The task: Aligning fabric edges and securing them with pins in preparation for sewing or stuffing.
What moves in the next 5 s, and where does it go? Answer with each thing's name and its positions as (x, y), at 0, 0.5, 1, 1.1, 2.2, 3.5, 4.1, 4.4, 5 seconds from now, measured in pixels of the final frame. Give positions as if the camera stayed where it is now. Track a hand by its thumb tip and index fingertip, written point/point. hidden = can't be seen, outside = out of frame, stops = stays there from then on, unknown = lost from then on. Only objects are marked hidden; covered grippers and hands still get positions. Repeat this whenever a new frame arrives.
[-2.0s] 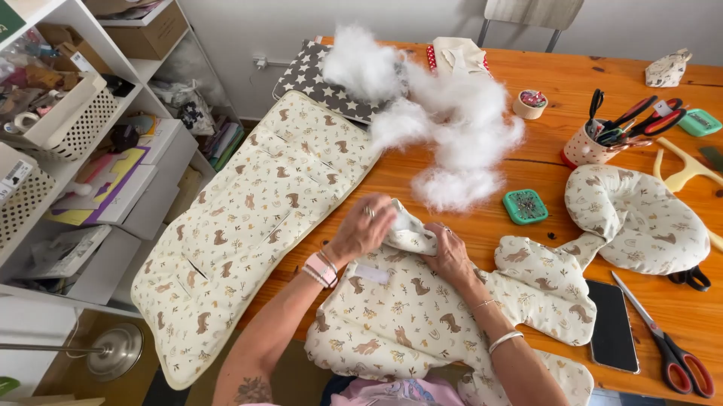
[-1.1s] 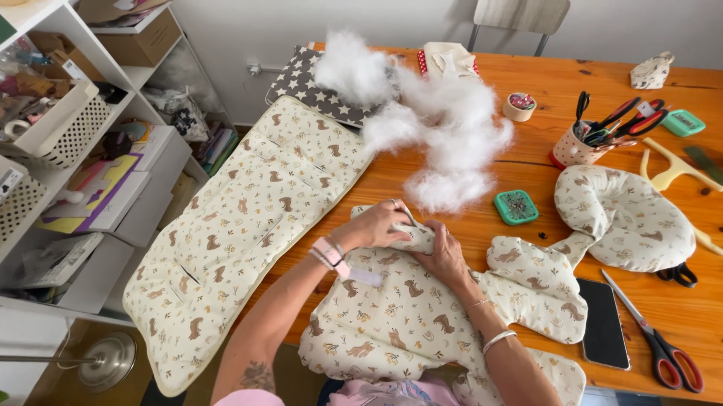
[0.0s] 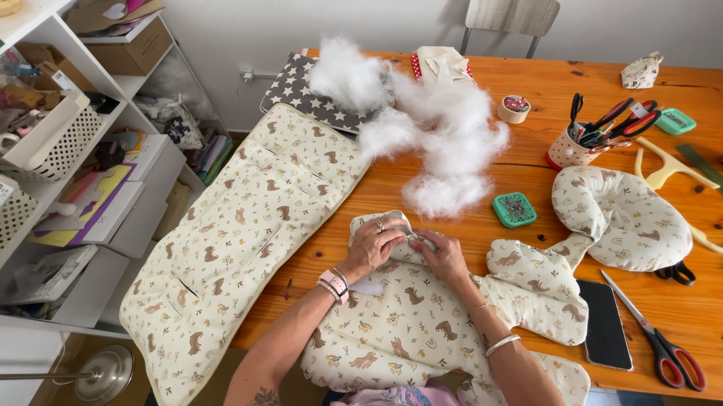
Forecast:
left hand: (407, 238)/(404, 239) (409, 238)/(408, 240) (398, 233)/(397, 232) (393, 232)/(394, 231) (402, 222)/(402, 227) (403, 224)/(396, 231) (407, 226)/(411, 217) (405, 223)/(409, 225) (411, 221)/(407, 225)
right hand: (413, 244)/(413, 234) (420, 238)/(415, 232) (414, 236)/(420, 237) (416, 235)/(421, 236) (416, 233)/(417, 235) (422, 227)/(419, 229) (425, 224)/(422, 229) (425, 224)/(422, 229) (506, 210)/(515, 205)

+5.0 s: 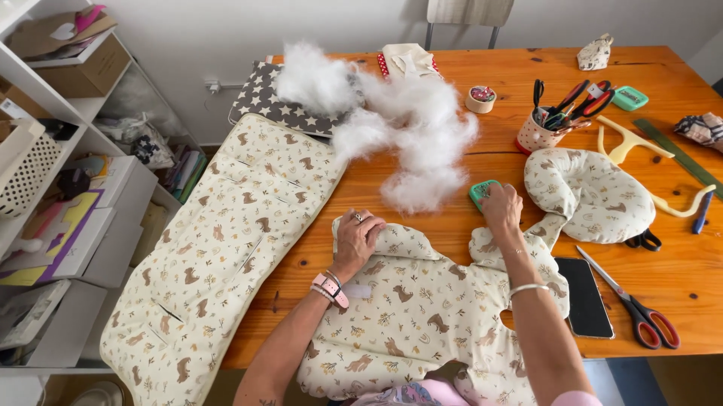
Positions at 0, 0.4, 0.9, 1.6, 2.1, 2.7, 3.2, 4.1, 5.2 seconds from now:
small sewing pin: hidden (494, 196) (404, 229) (396, 227) (395, 228) hidden hidden hidden hidden
left hand: (387, 222)/(383, 227) (386, 223)/(383, 227) (386, 224)/(383, 229) (388, 223)/(384, 230) (387, 223)/(383, 226) (389, 227)/(385, 228) (369, 233)/(368, 226) (369, 233)/(368, 233) (369, 230)/(370, 216)
right hand: (481, 201)/(488, 195) (499, 197)/(498, 195) (397, 234)/(405, 237) (392, 226)/(399, 223) (397, 224)/(399, 229) (392, 229)/(398, 230) (384, 230)/(392, 233) (394, 229)/(381, 231) (385, 230)/(383, 230)

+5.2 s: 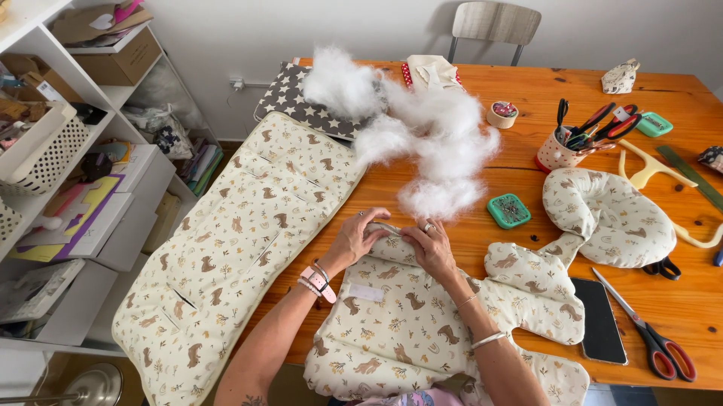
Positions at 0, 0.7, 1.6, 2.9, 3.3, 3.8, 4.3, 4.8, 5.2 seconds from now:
left hand: (386, 233)/(388, 220) (386, 235)/(386, 238) (387, 238)/(386, 232) (383, 235)/(381, 235) (380, 236)/(386, 238) (384, 236)/(387, 240) (385, 232)/(386, 234) (386, 231)/(383, 234) (387, 231)/(380, 234)

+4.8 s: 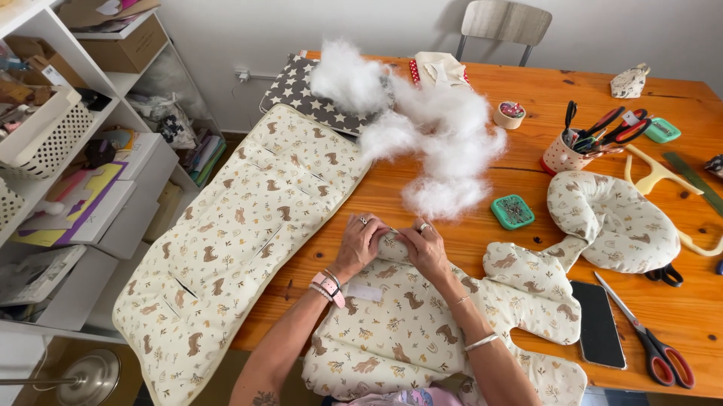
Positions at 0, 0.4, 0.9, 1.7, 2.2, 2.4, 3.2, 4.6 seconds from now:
cream animal-print padded seat insert with side wings: (425, 324) (425, 324) (426, 323) (427, 322) (428, 321) (429, 318) (436, 315) (440, 317)
left hand: (389, 229)/(386, 232) (390, 229)/(383, 232) (390, 231)/(384, 234) (393, 228)/(379, 232) (393, 226)/(390, 229) (399, 221)/(396, 223) (411, 215)/(410, 216) (413, 218)/(410, 222)
right hand: (396, 233)/(398, 232) (397, 231)/(399, 231) (399, 229)/(402, 233) (402, 227)/(404, 233) (403, 226)/(404, 232) (407, 223)/(409, 228) (518, 216)/(521, 216) (417, 229)/(422, 230)

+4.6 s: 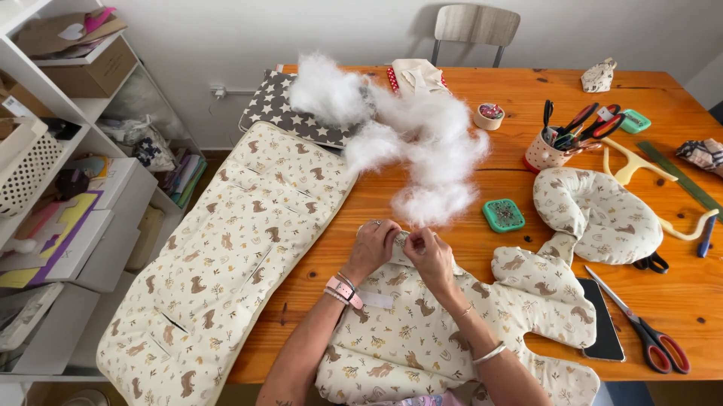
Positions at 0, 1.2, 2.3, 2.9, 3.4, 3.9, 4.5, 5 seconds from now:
left hand: (401, 230)/(398, 234) (399, 231)/(390, 233) (385, 234)/(385, 229) (382, 238)/(378, 234) (380, 236)/(370, 235) (382, 234)/(372, 234) (384, 240)/(381, 240) (388, 238)/(388, 238)
right hand: (406, 240)/(411, 241) (407, 233)/(406, 234) (394, 234)/(397, 236) stops

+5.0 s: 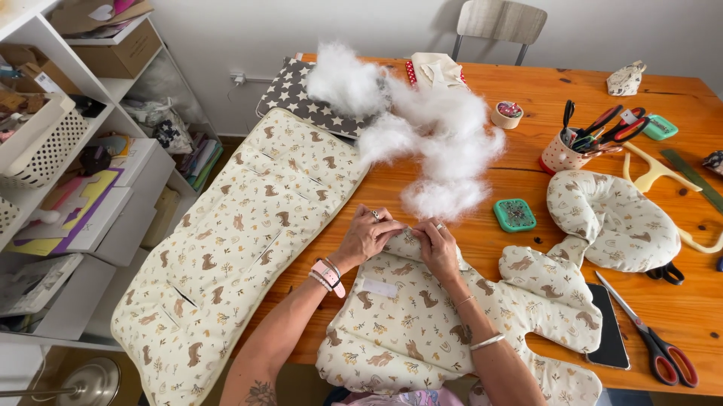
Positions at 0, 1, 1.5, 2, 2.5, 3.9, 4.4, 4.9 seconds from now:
left hand: (402, 230)/(402, 230) (398, 233)/(398, 235) (401, 226)/(403, 229) (392, 222)/(393, 226) (392, 224)/(393, 227) (388, 221)/(388, 222) (388, 221)/(390, 223) (396, 220)/(400, 220)

